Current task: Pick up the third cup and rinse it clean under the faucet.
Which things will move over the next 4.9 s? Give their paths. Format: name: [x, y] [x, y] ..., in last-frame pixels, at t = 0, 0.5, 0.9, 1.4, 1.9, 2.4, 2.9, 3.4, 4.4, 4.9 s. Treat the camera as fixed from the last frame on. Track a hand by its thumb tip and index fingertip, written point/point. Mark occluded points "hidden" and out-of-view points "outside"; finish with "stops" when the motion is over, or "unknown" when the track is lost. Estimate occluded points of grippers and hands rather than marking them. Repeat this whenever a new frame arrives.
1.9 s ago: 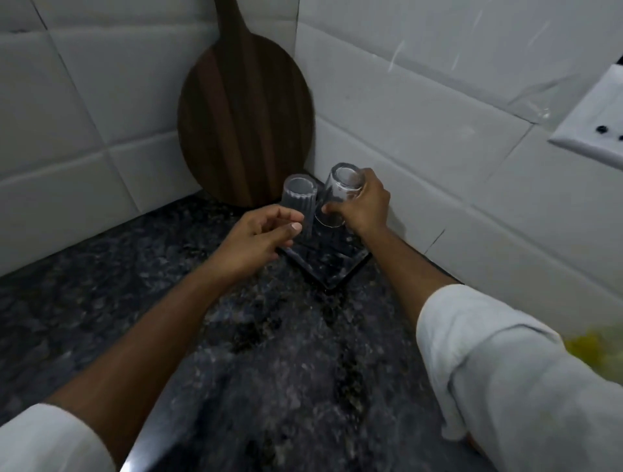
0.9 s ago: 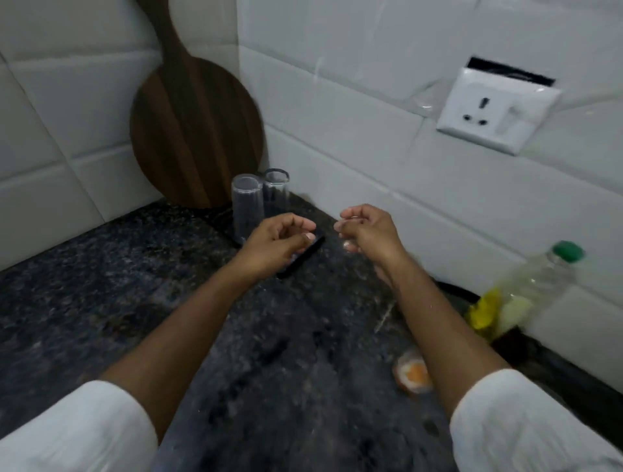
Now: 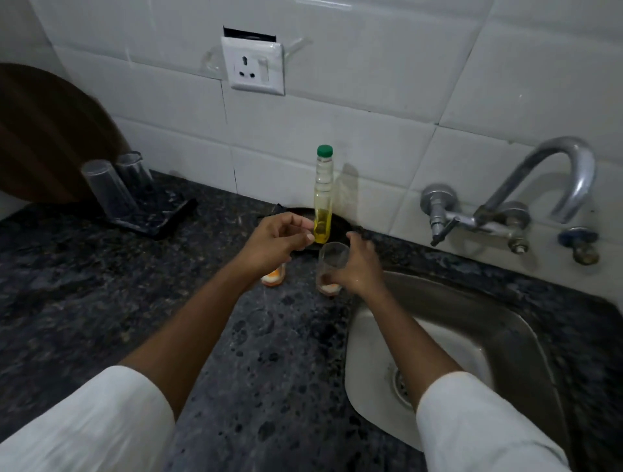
clear glass tumbler: [332, 269] [388, 289] [482, 319] [486, 303] [489, 296] [470, 322] [476, 324] [462, 313] [464, 328] [470, 316]
left hand: [310, 235]/[313, 227] [373, 244]/[372, 248] [461, 232]/[446, 242] [444, 224]/[440, 241] [443, 230]/[445, 242] [465, 299]/[468, 316] [467, 304]/[482, 327] [458, 302]/[463, 314] [473, 333]/[448, 312] [490, 321]/[458, 292]
right hand: [318, 278]/[347, 237] [370, 296]/[400, 276] [458, 320]/[491, 298] [462, 301]/[492, 283] [465, 295]/[497, 278] [479, 322]/[486, 302] [469, 340]/[459, 340] [462, 321]/[451, 309] [480, 346]/[467, 333] [491, 331]/[479, 322]

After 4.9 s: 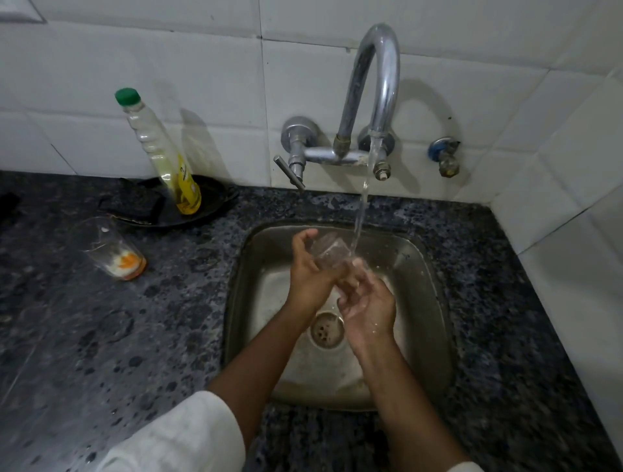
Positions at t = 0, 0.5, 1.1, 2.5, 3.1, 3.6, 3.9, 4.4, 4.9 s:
clear glass tumbler: [337, 259] [345, 279] [342, 279] [342, 267] [347, 263] [342, 272] [344, 256] [347, 258] [344, 288]
left hand: [354, 260]/[325, 235] [332, 258]/[352, 270] [329, 262]/[350, 276] [359, 300]/[347, 260] [363, 288]/[354, 256] [364, 283]/[362, 257] [367, 264]/[349, 251] [368, 275]/[357, 247] [338, 305]/[339, 264]
right hand: [358, 269]/[346, 263] [341, 290]/[341, 284] [338, 302]/[332, 289] [354, 266]/[348, 273] [347, 258]/[343, 272] [346, 239]/[339, 251] [348, 241]/[350, 258] [351, 242]/[347, 253] [357, 272]/[349, 284]

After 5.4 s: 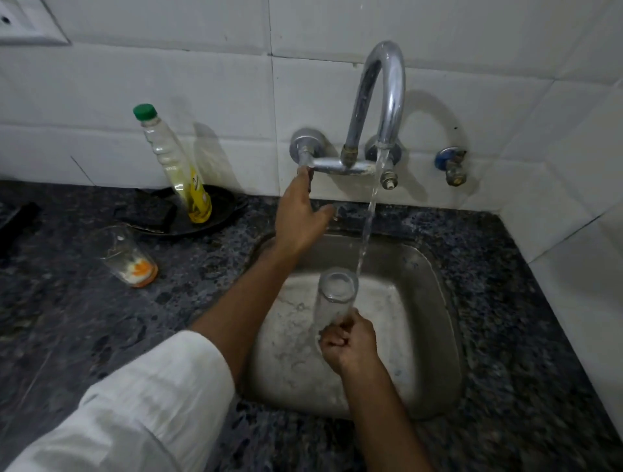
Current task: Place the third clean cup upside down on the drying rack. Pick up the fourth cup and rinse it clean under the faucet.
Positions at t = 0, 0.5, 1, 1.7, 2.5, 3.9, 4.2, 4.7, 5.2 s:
clear glass tumbler: [334, 306] [327, 294] [239, 272] outside outside outside outside outside hidden
clear thick-based glass cup: [129, 258] [129, 258] [129, 258] hidden hidden [126, 233] [122, 241] [246, 256] [361, 299]
left hand: [332, 208]/[311, 164] [339, 315]/[328, 265] [238, 289]/[222, 238] outside outside [85, 233]/[83, 220] [73, 224]/[74, 214] [211, 204]/[209, 202] [318, 174]/[308, 182]
right hand: [345, 311]/[347, 321] [333, 313]/[329, 314] [201, 313]/[225, 263] outside outside [85, 260]/[140, 218] [89, 243]/[116, 228] [220, 269]/[241, 238] [331, 308]/[361, 281]

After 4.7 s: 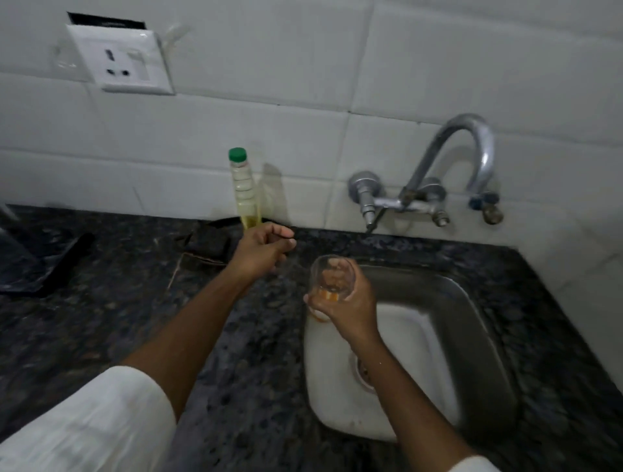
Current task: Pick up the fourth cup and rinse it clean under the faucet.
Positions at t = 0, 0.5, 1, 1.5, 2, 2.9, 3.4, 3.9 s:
clear thick-based glass cup: [329, 287] [434, 327] [429, 317] [422, 288] [414, 285] [410, 283] [410, 287] [411, 289]
left hand: [292, 239]/[290, 236] [390, 214]/[377, 220] [380, 212]/[375, 231] [370, 215]/[379, 226] [400, 273]/[422, 282] [410, 268]/[423, 281] [437, 294]/[421, 269] [413, 269]/[432, 292]
right hand: [305, 299]/[328, 270] [414, 335]/[437, 310] [408, 323]/[432, 300] [404, 289]/[430, 275] [409, 276]/[434, 264] [407, 295]/[396, 290] [426, 295]/[418, 296] [420, 296]/[407, 293]

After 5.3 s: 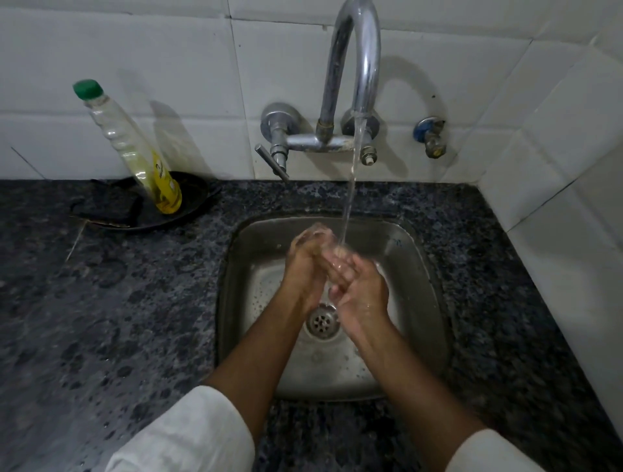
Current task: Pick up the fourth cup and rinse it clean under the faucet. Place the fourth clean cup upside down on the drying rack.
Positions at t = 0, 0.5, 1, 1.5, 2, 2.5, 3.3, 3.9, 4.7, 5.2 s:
clear thick-based glass cup: [326, 251] [328, 278] [343, 253] [333, 262] [330, 260] [332, 266] [335, 250] [331, 247] [295, 267] [247, 277]
left hand: [337, 234]/[336, 234] [335, 318]/[345, 290] [367, 263]/[350, 250] [355, 277]/[357, 254] [354, 277]/[354, 257] [349, 284]/[344, 264] [326, 270]/[315, 232] [330, 277]/[319, 241] [311, 259]/[295, 248] [266, 267]/[245, 245]
right hand: [349, 255]/[339, 253] [322, 245]/[329, 261] [345, 228]/[346, 247] [341, 227]/[342, 247] [341, 230]/[339, 248] [349, 231]/[353, 255] [361, 245]/[353, 252] [354, 235]/[348, 248] [318, 266]/[308, 266] [257, 155]/[286, 166]

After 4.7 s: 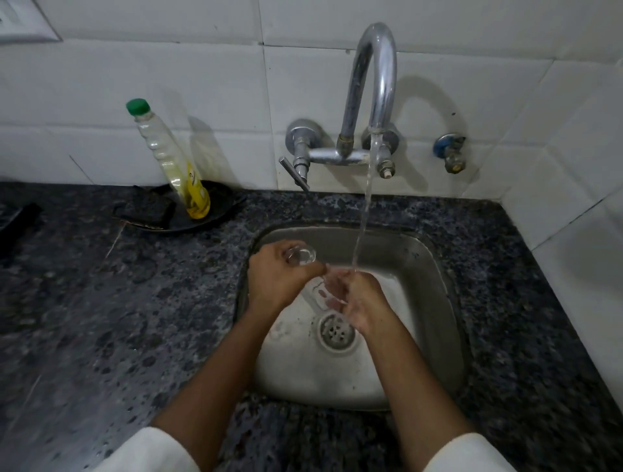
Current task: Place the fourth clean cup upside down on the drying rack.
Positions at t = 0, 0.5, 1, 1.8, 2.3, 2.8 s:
clear thick-based glass cup: [311, 273] [266, 279] [251, 264] outside outside outside
left hand: [327, 265]/[312, 254] [284, 271]/[265, 249] [270, 257]/[237, 220] outside outside outside
right hand: [334, 274]/[324, 273] [281, 166]/[308, 177] [264, 283]/[260, 246] outside outside outside

